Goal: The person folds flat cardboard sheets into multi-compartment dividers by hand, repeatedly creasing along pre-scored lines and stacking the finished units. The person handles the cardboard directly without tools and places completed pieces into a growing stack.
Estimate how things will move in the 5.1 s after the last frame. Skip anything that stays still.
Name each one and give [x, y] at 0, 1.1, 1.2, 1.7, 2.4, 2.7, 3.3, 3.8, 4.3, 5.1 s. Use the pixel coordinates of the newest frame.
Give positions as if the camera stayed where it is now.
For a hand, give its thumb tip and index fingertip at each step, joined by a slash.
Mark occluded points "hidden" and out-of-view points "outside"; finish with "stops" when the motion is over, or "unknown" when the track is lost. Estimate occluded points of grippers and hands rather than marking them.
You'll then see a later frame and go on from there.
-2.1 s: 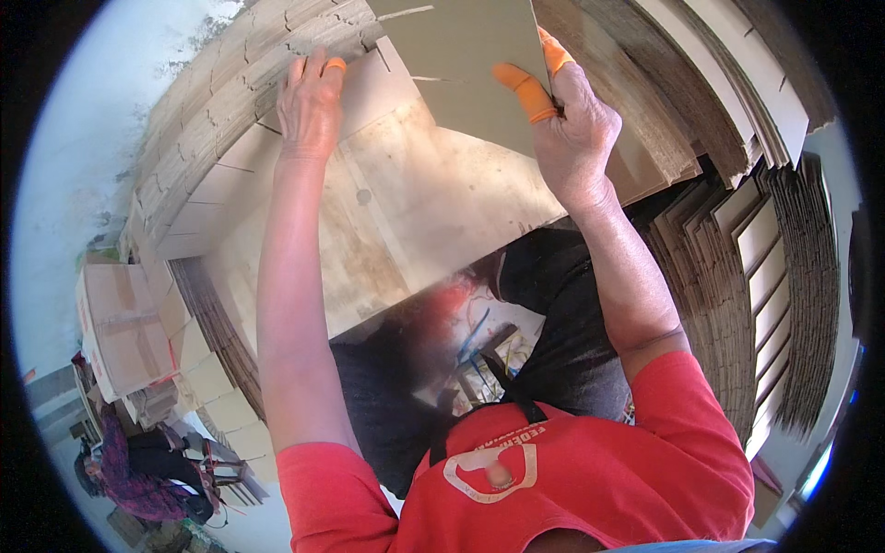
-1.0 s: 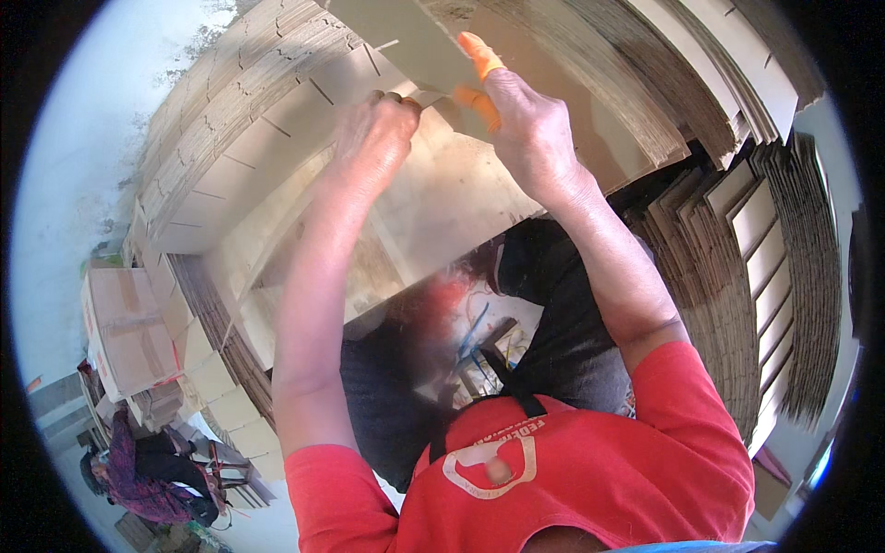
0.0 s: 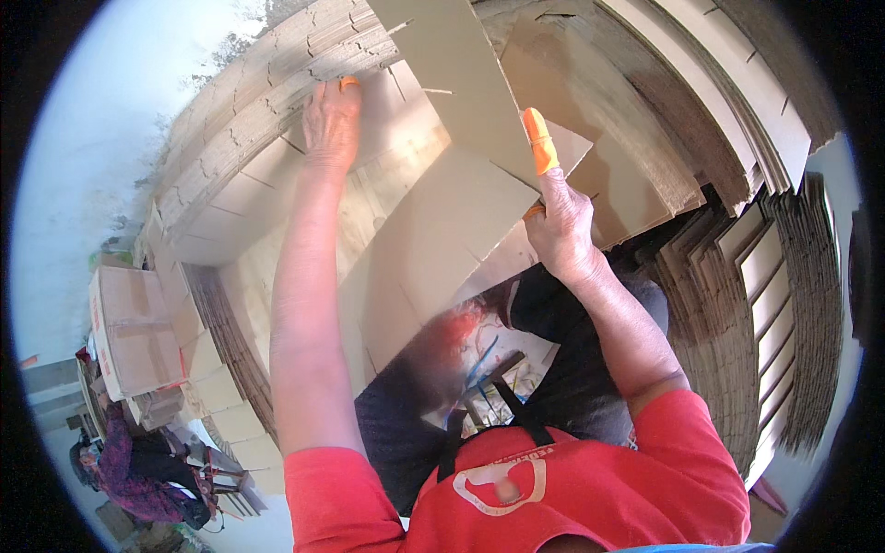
slotted cardboard divider assembly: [463, 83] [461, 102] [454, 98] [449, 111] [447, 124] [449, 121] [445, 119] [447, 122] [442, 141] [401, 242]
long slotted cardboard strip: [429, 249] [425, 260] [423, 259] [443, 259] [439, 268] [440, 273] [442, 289] [439, 322] [435, 320] hidden
long slotted cardboard strip: [277, 173] [397, 194] [395, 193] [404, 190] [410, 205] [407, 214] [403, 246] [409, 286] [413, 271] hidden
long slotted cardboard strip: hidden [249, 200] [249, 200] [275, 179] [276, 173] [283, 168] [277, 195] [277, 230] [292, 231] hidden
left hand: [348, 103]/[352, 94] [414, 140]/[383, 120] [394, 124]/[359, 106] [342, 111]/[336, 96] [339, 97]/[345, 89] [340, 97]/[351, 85] [347, 120]/[361, 110] [335, 141]/[348, 118] [362, 145]/[370, 127] [369, 311]/[357, 291]
right hand: [539, 199]/[530, 138] [531, 206]/[514, 155] [532, 209]/[514, 154] [530, 221]/[513, 158] [531, 222]/[512, 158] [530, 220]/[511, 159] [548, 245]/[519, 188] [555, 263]/[528, 205] [545, 261]/[516, 212] [571, 187]/[559, 141]

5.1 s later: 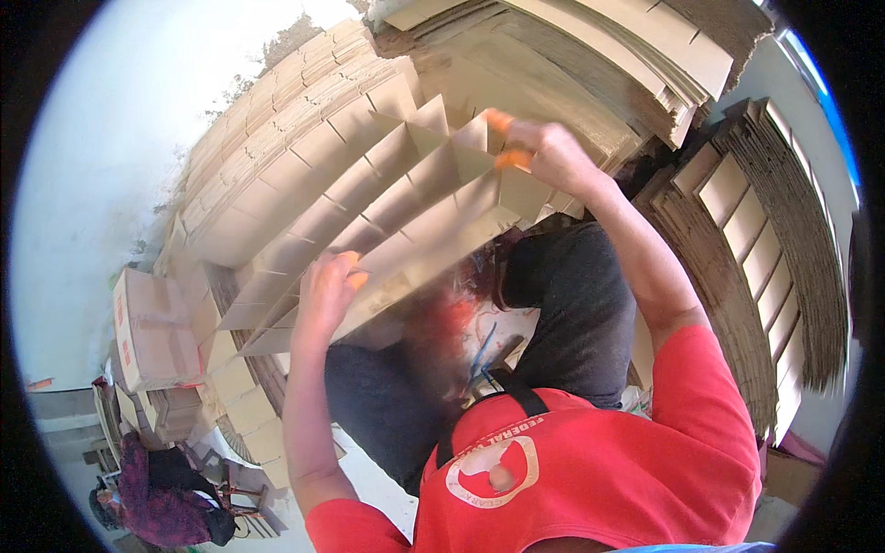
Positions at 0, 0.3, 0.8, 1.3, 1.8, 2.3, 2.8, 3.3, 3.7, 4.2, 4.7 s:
slotted cardboard divider assembly: [387, 214] [398, 211] [368, 224] [361, 239] [362, 237] [369, 239] [392, 217] [390, 231] [386, 229] [331, 251] [334, 260]
short slotted cardboard sheet: [546, 118] [539, 119] [455, 88] [426, 142] [433, 146] [422, 167] [430, 189] hidden hidden hidden hidden
short slotted cardboard sheet: hidden hidden hidden hidden hidden hidden [520, 118] [520, 118] [525, 116] [365, 190] [371, 190]
left hand: [365, 273]/[354, 258] [371, 267]/[363, 260] [392, 254]/[379, 233] [392, 244]/[388, 235] [392, 244]/[386, 236] [400, 245]/[392, 236] [368, 194]/[357, 179] [336, 243]/[322, 227] [363, 273]/[346, 258] [382, 269]/[375, 257] [378, 267]/[374, 255]
right hand: [518, 152]/[501, 118] [565, 130]/[568, 100] [538, 83]/[528, 34] [488, 136]/[464, 89] [490, 136]/[464, 84] [482, 167]/[442, 133] [479, 211]/[440, 183] [558, 124]/[561, 95] [569, 98]/[582, 85] [422, 154]/[387, 104] [418, 161]/[388, 126]

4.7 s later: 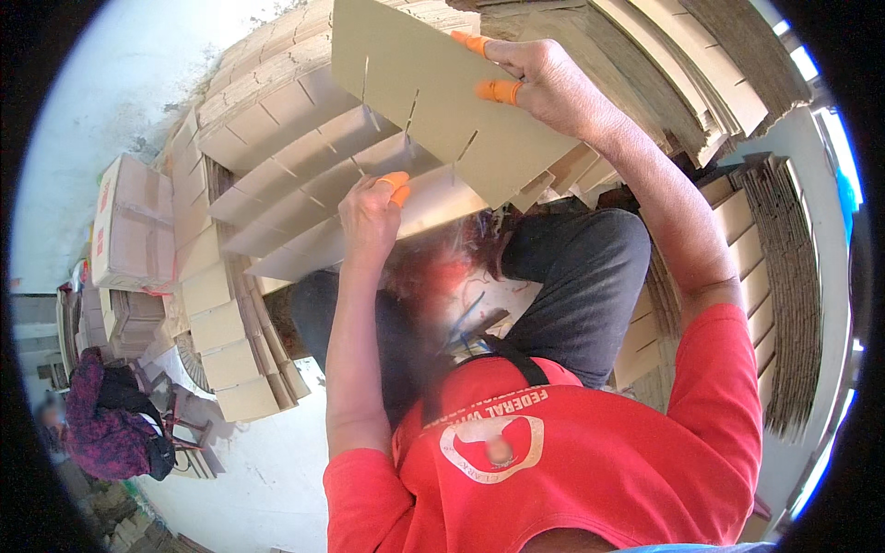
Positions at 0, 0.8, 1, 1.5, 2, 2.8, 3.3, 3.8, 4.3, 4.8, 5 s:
slotted cardboard divider assembly: [359, 173] [382, 156] [385, 156] [427, 146] [423, 148] [340, 176] [340, 176] [377, 162] [390, 148] [419, 149] [413, 151]
short slotted cardboard sheet: [442, 97] [422, 129] [419, 137] hidden hidden hidden hidden hidden hidden hidden hidden
short slotted cardboard sheet: hidden [574, 85] [574, 85] [574, 85] [572, 85] [375, 110] [369, 126] [353, 152] [374, 176] hidden hidden
short slotted cardboard sheet: hidden hidden hidden hidden hidden hidden hidden [560, 81] [560, 81] [568, 92] [575, 64]
left hand: [402, 192]/[401, 178] [401, 183]/[400, 171] [401, 187]/[401, 175] [387, 199]/[375, 171] [370, 207]/[357, 182] [375, 208]/[371, 198] [374, 204]/[371, 191] [376, 200]/[374, 187] [377, 205]/[374, 190] [349, 223]/[330, 193] [340, 230]/[322, 202]
right hand: [489, 89]/[471, 50] [435, 125]/[406, 101] [438, 140]/[426, 126] [607, 110]/[608, 89] [604, 104]/[616, 107] [465, 127]/[439, 70] [436, 121]/[409, 82] [419, 161]/[398, 149] [423, 180]/[411, 170] [608, 121]/[618, 99] [621, 98]/[638, 90]

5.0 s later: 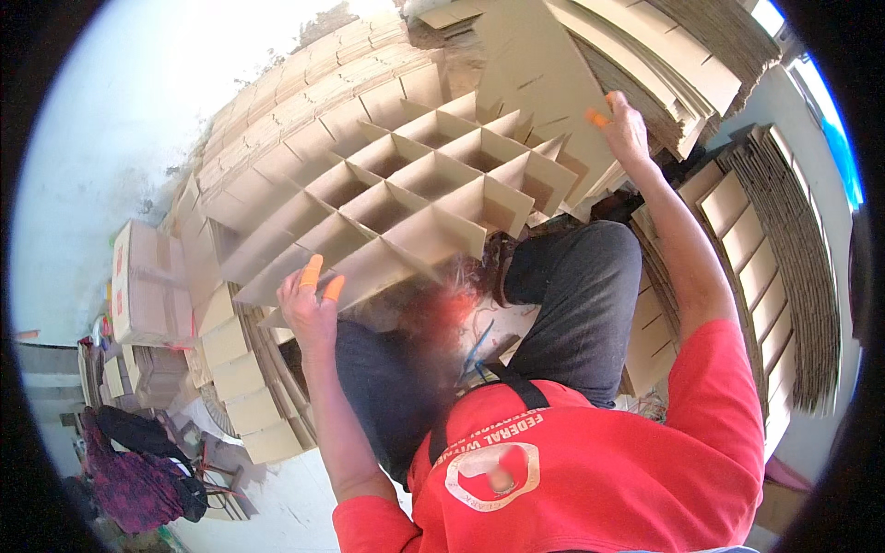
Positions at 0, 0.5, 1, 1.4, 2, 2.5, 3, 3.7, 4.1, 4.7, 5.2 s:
slotted cardboard divider assembly: [394, 200] [330, 246] [354, 226] [350, 221] [369, 209] [374, 205] [376, 212] [393, 207] [355, 244] [373, 234] [370, 224]
short slotted cardboard sheet: [539, 83] [312, 186] [276, 245] [289, 250] hidden hidden hidden hidden hidden hidden hidden
short slotted cardboard sheet: hidden hidden [526, 99] [526, 99] [526, 99] [526, 99] [538, 101] [539, 70] [336, 131] [260, 254] [274, 274]
left hand: [340, 281]/[319, 258] [332, 283]/[321, 267] [333, 276]/[327, 266] [332, 273]/[328, 264] [335, 285]/[315, 263] [317, 303]/[292, 282] [319, 298]/[296, 278] [284, 321]/[259, 306] [289, 311]/[275, 301] [292, 301]/[284, 295] [290, 297]/[282, 291]
right hand: [591, 107]/[607, 95] [406, 165]/[369, 110] [335, 222]/[323, 217] [338, 242]/[328, 234] [474, 135]/[462, 112] [573, 130]/[580, 114] [592, 131]/[589, 110] [605, 88]/[601, 66] [440, 102]/[412, 44] [292, 223]/[274, 213] [296, 268]/[285, 262]

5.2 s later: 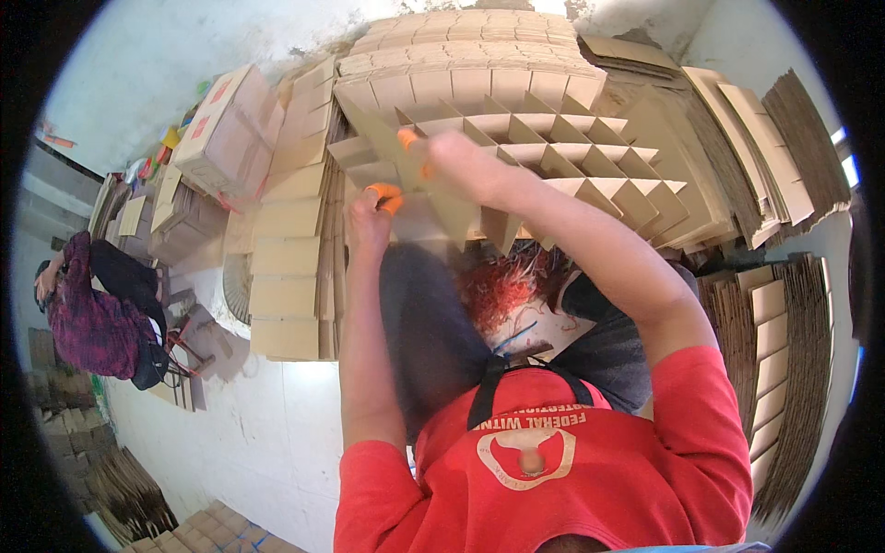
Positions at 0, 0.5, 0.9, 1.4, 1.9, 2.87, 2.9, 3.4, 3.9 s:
slotted cardboard divider assembly: [505, 173] [528, 158] [573, 184] [605, 192] [625, 171] [789, 354] [785, 355] [796, 366] [763, 419]
short slotted cardboard sheet: [408, 166] [425, 175] hidden hidden hidden hidden hidden hidden hidden
left hand: [395, 200]/[390, 192] [403, 199]/[393, 163] [415, 171]/[426, 119] [399, 184]/[399, 162] [429, 170]/[425, 152] [757, 324]/[781, 316] [755, 329]/[778, 320] [754, 300]/[767, 269] [695, 317]/[717, 298]
right hand: [434, 171]/[426, 160] [438, 162]/[448, 150] [527, 153]/[558, 131] [517, 196]/[524, 168] [662, 166]/[694, 140] [769, 387]/[792, 363] [773, 400]/[795, 380] [783, 434]/[797, 428] [761, 431]/[766, 426]

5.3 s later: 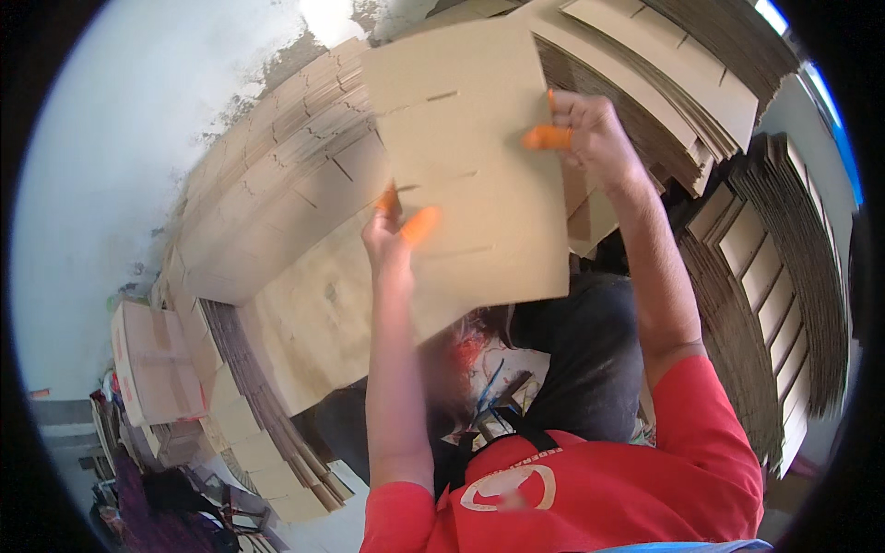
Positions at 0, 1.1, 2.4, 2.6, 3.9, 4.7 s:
short slotted cardboard sheet: [470, 166] [401, 119] [401, 129] [397, 129] [390, 127] [394, 138]
long slotted cardboard strip: [283, 221] [296, 215] [327, 247] [346, 246] [409, 267] [420, 277]
long slotted cardboard strip: hidden hidden [290, 217] [290, 217] [292, 238] [297, 249]
left hand: [428, 212]/[403, 189] [355, 161]/[343, 149] [394, 197]/[398, 196] [412, 209]/[417, 203] [347, 172]/[353, 170] [357, 178]/[362, 174]
right hand: [531, 133]/[522, 111] [489, 170]/[494, 108] [479, 198]/[468, 143] [475, 197]/[463, 155] [502, 219]/[475, 179] [502, 230]/[473, 181]

